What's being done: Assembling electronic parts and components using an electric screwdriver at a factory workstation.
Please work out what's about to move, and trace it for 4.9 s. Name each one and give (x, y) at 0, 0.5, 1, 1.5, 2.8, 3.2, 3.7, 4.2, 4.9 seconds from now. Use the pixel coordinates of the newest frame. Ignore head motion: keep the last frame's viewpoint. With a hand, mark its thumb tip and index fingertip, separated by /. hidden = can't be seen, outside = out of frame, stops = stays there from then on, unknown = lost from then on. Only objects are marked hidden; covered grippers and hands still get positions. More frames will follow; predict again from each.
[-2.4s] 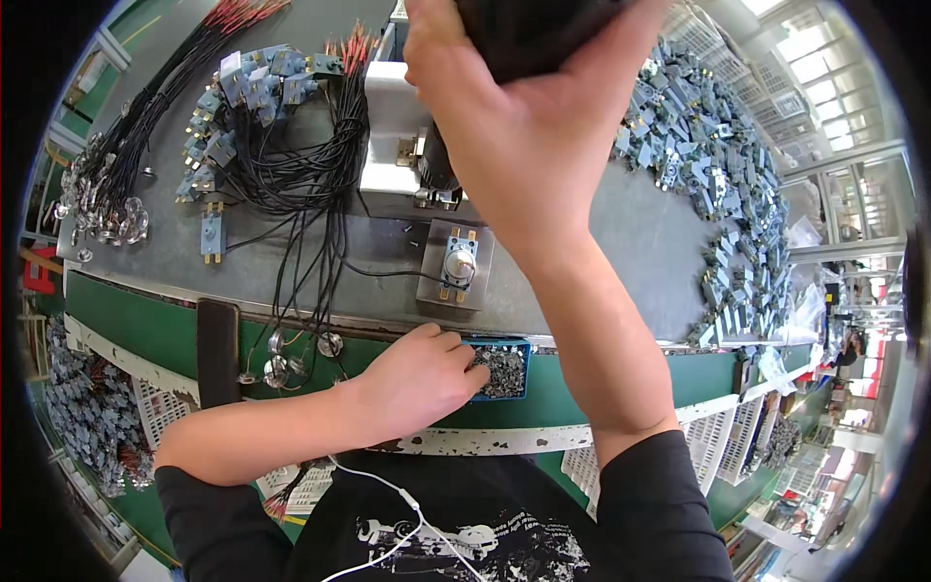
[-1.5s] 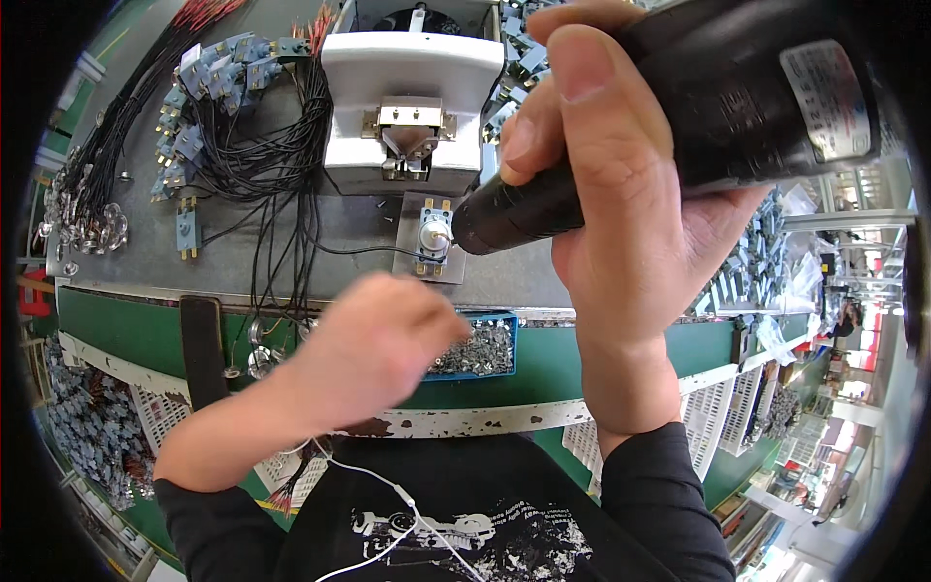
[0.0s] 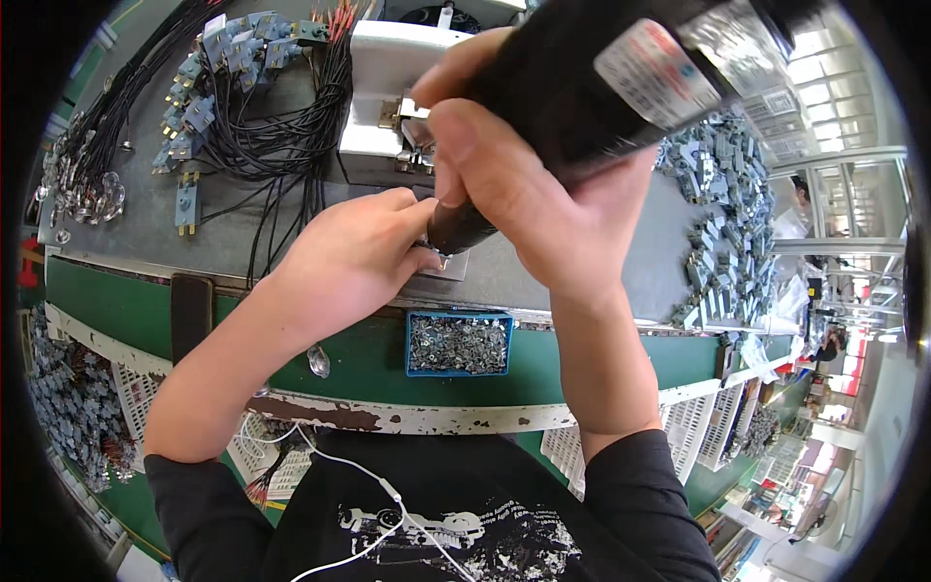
black electric screwdriver: (589, 87) (562, 99) (638, 125) (643, 168) hidden (629, 84) stops
blue-grey switch housing: hidden hidden hidden hidden (649, 359) (507, 270) (437, 235) stops
round metal cap with black wire: hidden hidden hidden hidden hidden (299, 317) (343, 300) (359, 308) (515, 306)
left hand: (429, 259)/(429, 225) (433, 253)/(436, 213) (438, 253)/(440, 209) (432, 265)/(442, 215) (142, 90)/(135, 66) (271, 310)/(273, 294) (294, 291)/(288, 277) (301, 297)/(315, 273) (386, 325)/(423, 290)
right hand: (448, 117)/(446, 99) (430, 160)/(429, 72) (456, 125)/(458, 99) (452, 165)/(485, 48) (639, 370)/(646, 332) (534, 278)/(515, 237) (449, 262)/(440, 225) (359, 353)/(350, 263) (484, 314)/(465, 270)

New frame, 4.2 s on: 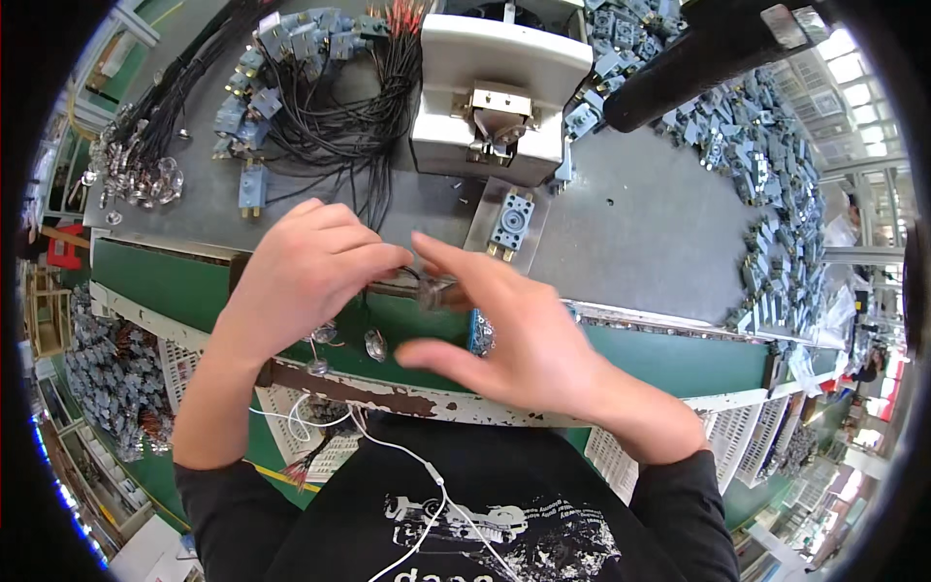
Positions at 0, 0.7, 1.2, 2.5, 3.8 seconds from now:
round metal cap with black wire: (431, 291) (582, 296) (553, 287) (538, 306) (501, 318)
left hand: (371, 278)/(387, 256) (456, 309)/(496, 276) (430, 297)/(463, 284) (466, 318)/(470, 300) (470, 351)/(500, 317)
right hand: (428, 334)/(426, 246) (552, 303)/(538, 258) (528, 319)/(509, 280) (522, 329)/(515, 279) (534, 282)/(550, 216)

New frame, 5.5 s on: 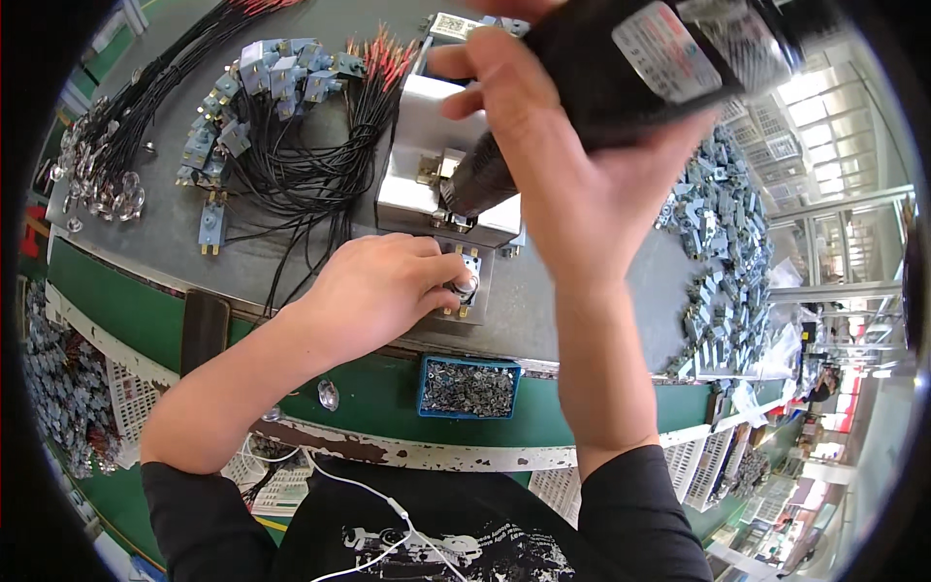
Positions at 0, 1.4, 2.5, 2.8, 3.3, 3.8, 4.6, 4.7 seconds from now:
black electric screwdriver: (611, 80) (624, 151) (662, 199) (622, 103) (637, 129) (658, 115) (564, 75) (561, 86)
left hand: (448, 301)/(448, 282) (445, 300)/(449, 276) (438, 409)/(444, 401) (441, 407)/(446, 399) (442, 407)/(450, 399) (449, 415)/(464, 406) (438, 320)/(445, 314) (437, 313)/(442, 307)
right hand: (407, 63)/outside (514, 154)/(565, 115) (532, 131)/(596, 102) (552, 55)/(625, 40) (555, 80)/(667, 71) (582, 62)/(645, 55) (501, 51)/(617, 7) (500, 62)/(618, 14)

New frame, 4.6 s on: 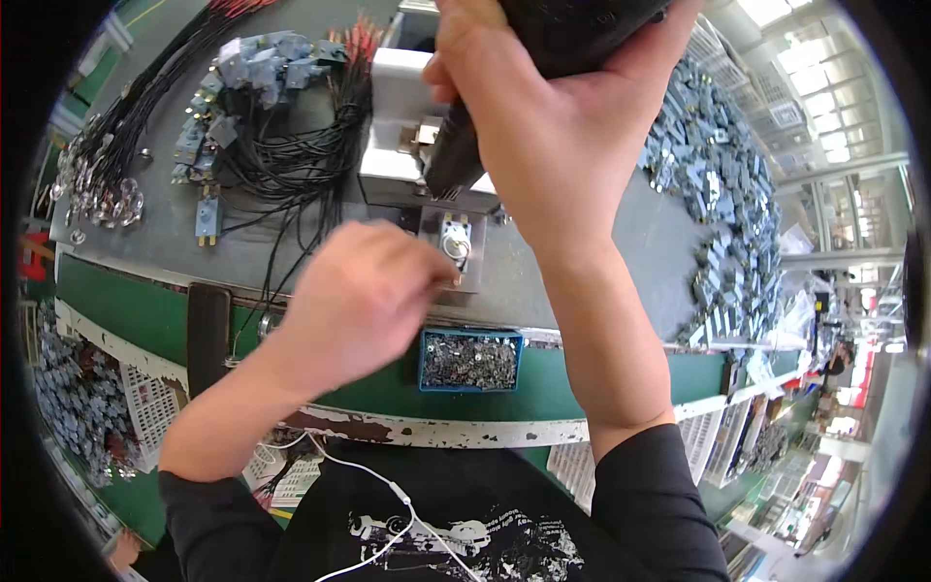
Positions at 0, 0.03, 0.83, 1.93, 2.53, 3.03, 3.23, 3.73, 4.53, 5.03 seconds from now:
black electric screwdriver: (538, 36) (536, 46) (656, 173) (694, 172) (618, 54) stops
blue-grey switch housing: (455, 244) (455, 244) (455, 244) (451, 265) hidden hidden hidden hidden hidden hidden
blue-grey switch housing: hidden hidden hidden hidden hidden (484, 272) (475, 260) (466, 258) (448, 247) (448, 247)
round metal cap with black wire: (455, 246) (455, 246) (455, 246) (452, 270) hidden hidden hidden hidden hidden hidden
round metal cap with black wire: (326, 375) (326, 375) (326, 375) (326, 375) (326, 375) (326, 375) (326, 379) (367, 391) (386, 391) (465, 346)
left hand: (431, 290)/(436, 282) (429, 283)/(433, 276) (444, 275)/(444, 245) (440, 296)/(458, 262) (180, 86)/(192, 45) (310, 339)/(300, 333) (309, 347)/(306, 342) (340, 350)/(342, 341) (350, 337)/(361, 317) (417, 341)/(426, 321)
right hand: (451, 6)/outside (451, 16)/outside (555, 130)/(623, 55) (697, 100)/(723, 30) (634, 184)/(644, 158) (474, 298)/(477, 219) (461, 287)/(462, 213) (465, 283)/(460, 229) (431, 357)/(430, 292) (454, 376)/(462, 330)

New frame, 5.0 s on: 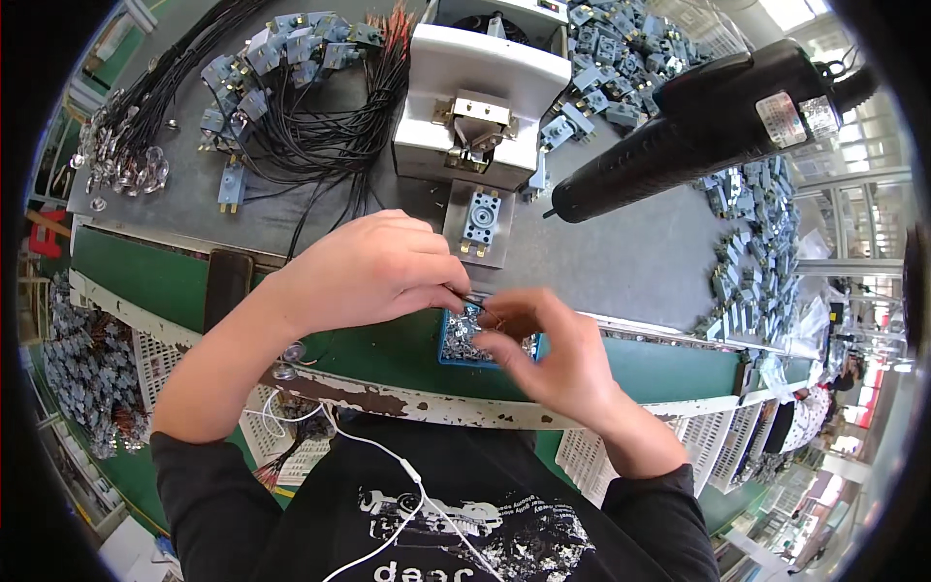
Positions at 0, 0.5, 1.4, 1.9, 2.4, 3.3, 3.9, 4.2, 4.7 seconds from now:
black electric screwdriver: (698, 131) (698, 131) (698, 131) (698, 131) (698, 131) (698, 131) (711, 122) (622, 28) (604, 28)
round metal cap with black wire: (495, 317) (543, 299) (535, 250) (524, 289) (513, 283) (487, 218) stops
left hand: (446, 310)/(457, 290) (441, 290)/(473, 273) (445, 291)/(457, 268) (448, 286)/(468, 274) (452, 288)/(473, 287) (456, 242)/(476, 212) (462, 241)/(468, 220) (465, 243)/(468, 223) (470, 246)/(471, 227)
right hand: (481, 348)/(492, 301) (500, 306)/(510, 249) (552, 242)/(524, 214) (522, 309)/(509, 266) (513, 302)/(499, 264) (561, 266)/(580, 205) (599, 28)/(701, 9) outside outside

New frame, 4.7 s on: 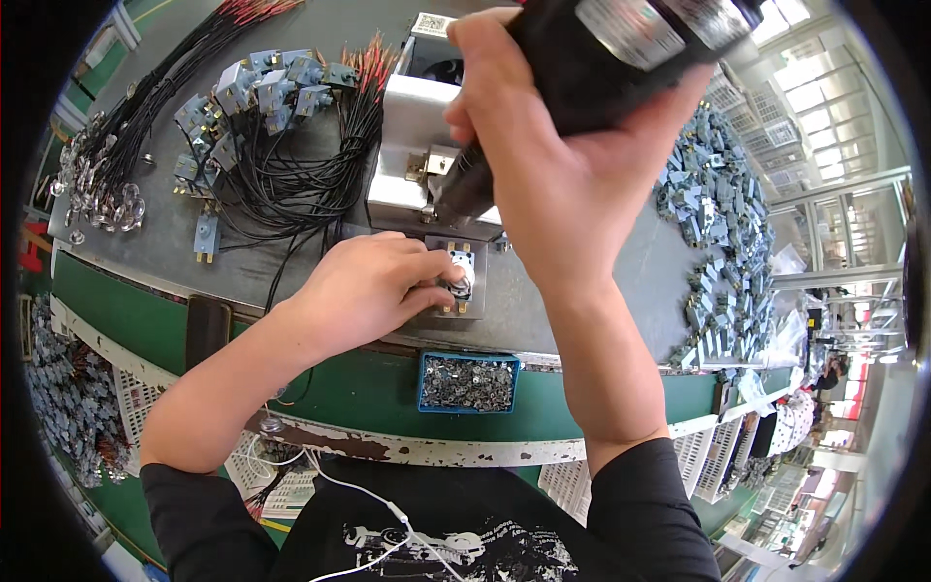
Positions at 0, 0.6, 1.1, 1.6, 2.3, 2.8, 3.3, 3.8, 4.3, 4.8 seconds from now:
black electric screwdriver: (582, 73) (590, 65) (660, 137) (631, 131) (615, 150) (583, 131) (630, 141) (586, 131) (556, 144) (598, 159)
round metal cap with black wire: (458, 279) (459, 281) (466, 283) (470, 287) (463, 290) (473, 293) (487, 288) (483, 286) (484, 295) (467, 293)
right hand: (433, 46)/outside (469, 56)/outside (538, 77)/(672, 64) (533, 97)/(631, 66) (474, 157)/(530, 110) (460, 128)/(596, 43) (505, 153)/(587, 90) (465, 174)/(515, 63) (465, 188)/(595, 58) (427, 208)/(561, 59)

